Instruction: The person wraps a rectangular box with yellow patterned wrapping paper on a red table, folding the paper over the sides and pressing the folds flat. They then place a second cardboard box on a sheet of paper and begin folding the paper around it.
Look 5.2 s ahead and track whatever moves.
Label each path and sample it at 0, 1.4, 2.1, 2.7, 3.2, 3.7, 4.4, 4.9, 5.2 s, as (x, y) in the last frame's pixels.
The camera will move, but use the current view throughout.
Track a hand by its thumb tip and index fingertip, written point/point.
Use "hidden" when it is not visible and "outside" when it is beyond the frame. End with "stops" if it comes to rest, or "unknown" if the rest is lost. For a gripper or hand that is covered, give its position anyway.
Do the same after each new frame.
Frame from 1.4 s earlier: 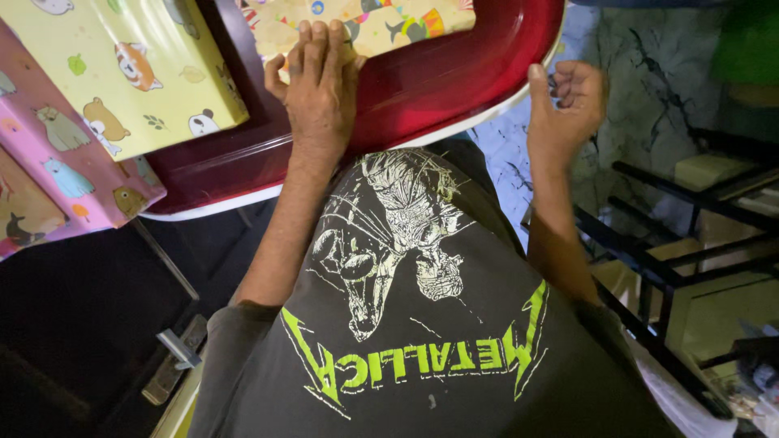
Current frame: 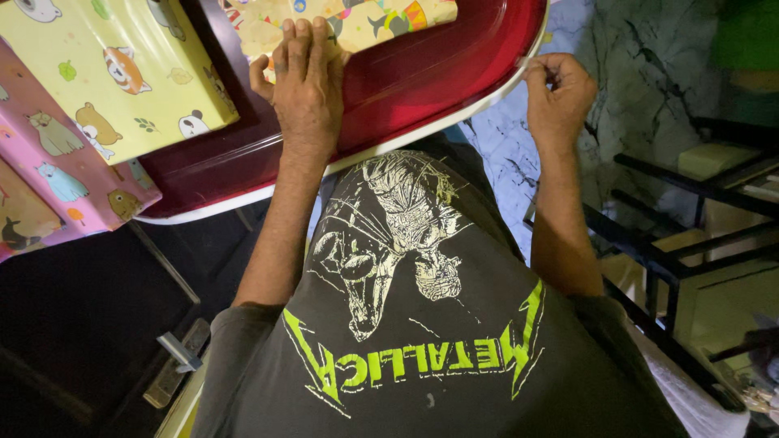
box wrapped in yellow circus-print paper: (344, 18) (345, 17) (341, 6) (332, 6) (328, 5) (327, 3) (332, 3) outside outside
left hand: (343, 57)/(316, 20) (343, 61)/(317, 23) (349, 67)/(313, 34) (330, 66)/(330, 37) (340, 64)/(327, 48) (337, 64)/(327, 47) (349, 64)/(333, 52) (346, 63)/(324, 53) (347, 65)/(324, 54)
right hand: (537, 60)/(532, 64) (535, 58)/(532, 65) (414, 39)/(420, 36) (302, 18)/(310, 7) (299, 29)/(309, 13) (305, 31)/(313, 12) (303, 26)/outside (304, 22)/outside (316, 12)/outside

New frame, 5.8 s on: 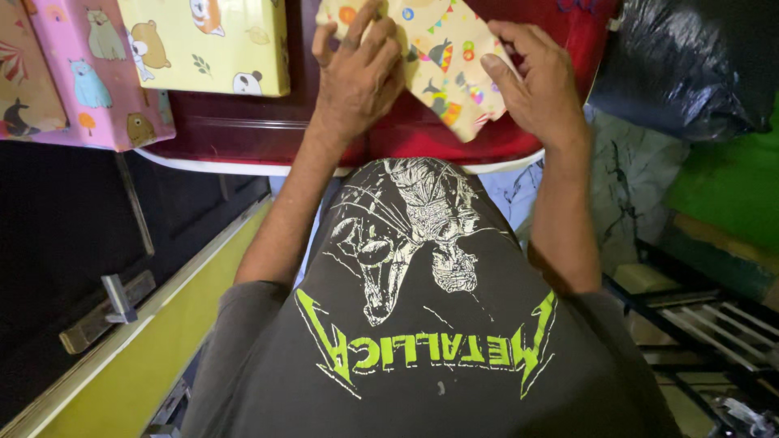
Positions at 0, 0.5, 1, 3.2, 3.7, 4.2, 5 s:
box wrapped in yellow circus-print paper: (426, 51) (436, 49) (431, 44) (414, 42) (408, 43) (415, 39) (442, 49)
left hand: (393, 61)/(397, 40) (446, 82)/(434, 41) (438, 72)/(429, 16) (404, 35)/(403, 21) unknown
right hand: (489, 61)/(496, 29) (479, 73)/(493, 28) (482, 66)/(491, 30) (456, 74)/(465, 43) (463, 64)/(461, 54) (460, 84)/(457, 97) (479, 103)/(476, 116)

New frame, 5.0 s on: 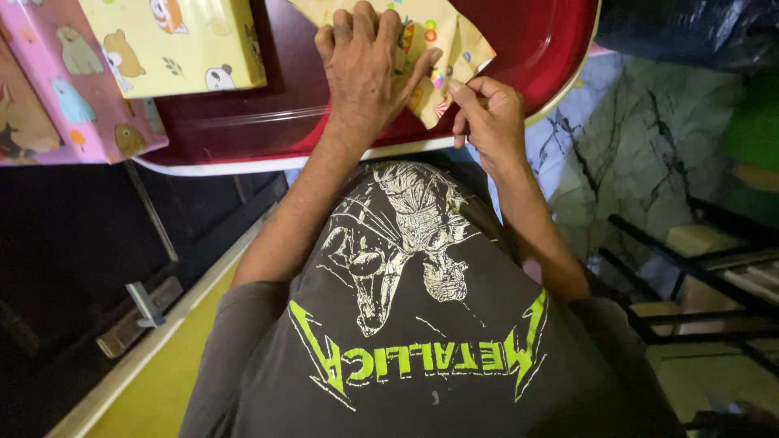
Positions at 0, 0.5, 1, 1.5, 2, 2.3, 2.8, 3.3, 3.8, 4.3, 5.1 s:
box wrapped in yellow circus-print paper: (408, 36) (400, 39) (385, 38) (381, 32) (379, 35) (383, 27) (385, 24) (391, 38) (394, 49) (375, 52) (380, 57)
left hand: (437, 53)/(394, 26) (380, 67)/(379, 49) (369, 68)/(361, 51) (363, 71)/(359, 52) (368, 47)/outside (372, 43)/outside (381, 42)/outside (351, 29)/outside (315, 48)/(284, 19) (308, 76)/(250, 50) (409, 84)/(403, 28)
right hand: (455, 89)/(454, 103) (469, 85)/(480, 89) (419, 77)/(430, 58) (427, 65)/(440, 52) (433, 68)/(446, 44) (436, 69)/(448, 43) (441, 64)/(453, 39) (497, 48)/(514, 20) (500, 42)/(532, 5) (474, 36)/(489, 10) (497, 47)/(517, 34)

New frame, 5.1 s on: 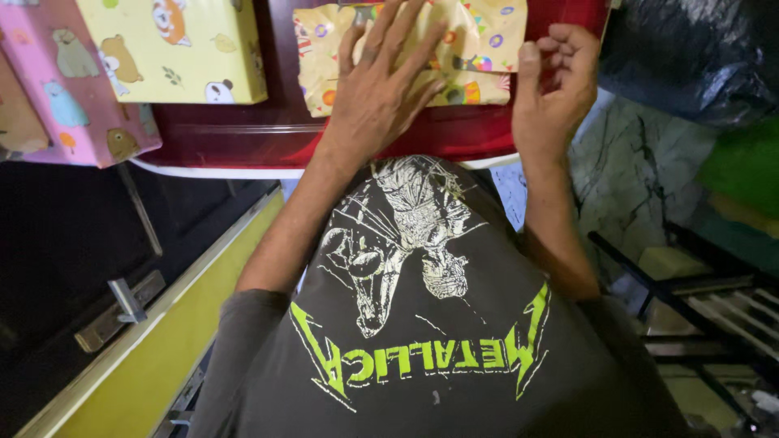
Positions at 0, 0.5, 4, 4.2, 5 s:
left hand: (434, 84)/(433, 28) (467, 73)/(485, 21) (485, 16)/outside unknown
right hand: (524, 49)/(543, 37) (502, 78)/(526, 51) (454, 109)/(475, 87) (455, 110)/(477, 88) (442, 117)/(469, 79)

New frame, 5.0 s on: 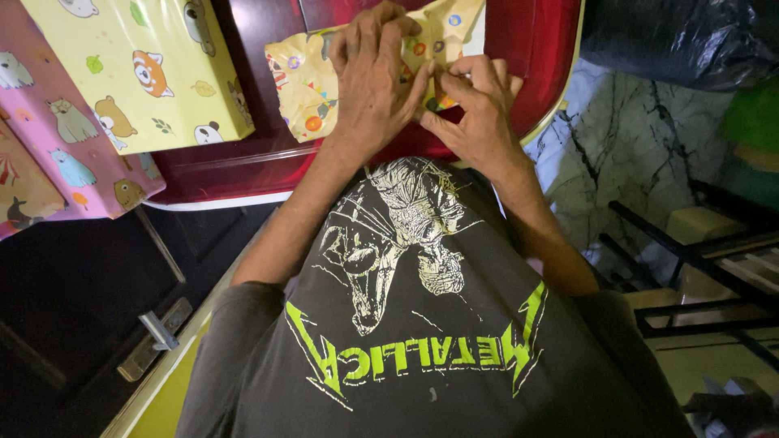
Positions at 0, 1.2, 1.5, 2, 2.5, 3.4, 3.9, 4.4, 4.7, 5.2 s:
left hand: (428, 67)/(409, 25) (431, 58)/outside (431, 61)/outside (430, 56)/outside (426, 47)/outside (409, 32)/(389, 4) (410, 30)/(393, 4) (409, 30)/(392, 7) (404, 27)/(392, 10) (361, 97)/(324, 54)

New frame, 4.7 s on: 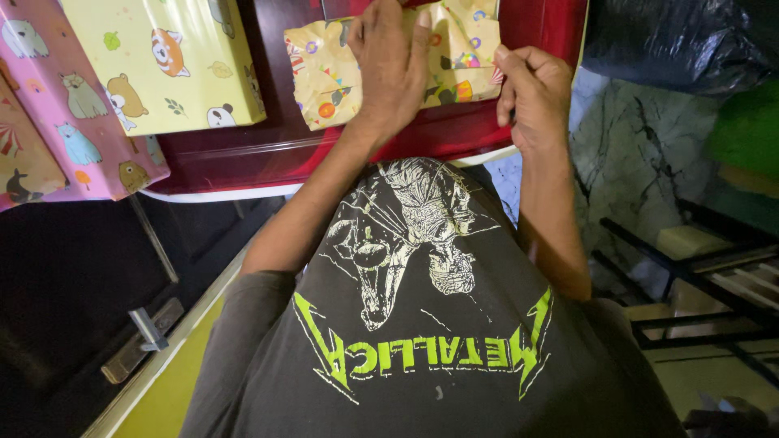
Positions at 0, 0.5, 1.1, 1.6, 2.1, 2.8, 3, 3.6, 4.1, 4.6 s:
left hand: (424, 19)/(413, 1) (376, 86)/(344, 39) (347, 109)/(265, 67) (360, 99)/(346, 59) (366, 96)/(351, 55) (366, 94)/(354, 55) (366, 95)/(346, 51) (358, 113)/(319, 68) (357, 114)/(334, 77) (358, 114)/(334, 79)
right hand: (504, 48)/(501, 69) (455, 85)/(459, 55) (445, 81)/(442, 69) (450, 72)/(449, 71) (451, 82)/(448, 78) (442, 98)/(444, 99) (436, 103)/(439, 97) (420, 113)/(414, 92) (367, 104)/(358, 81) (364, 100)/(359, 83)

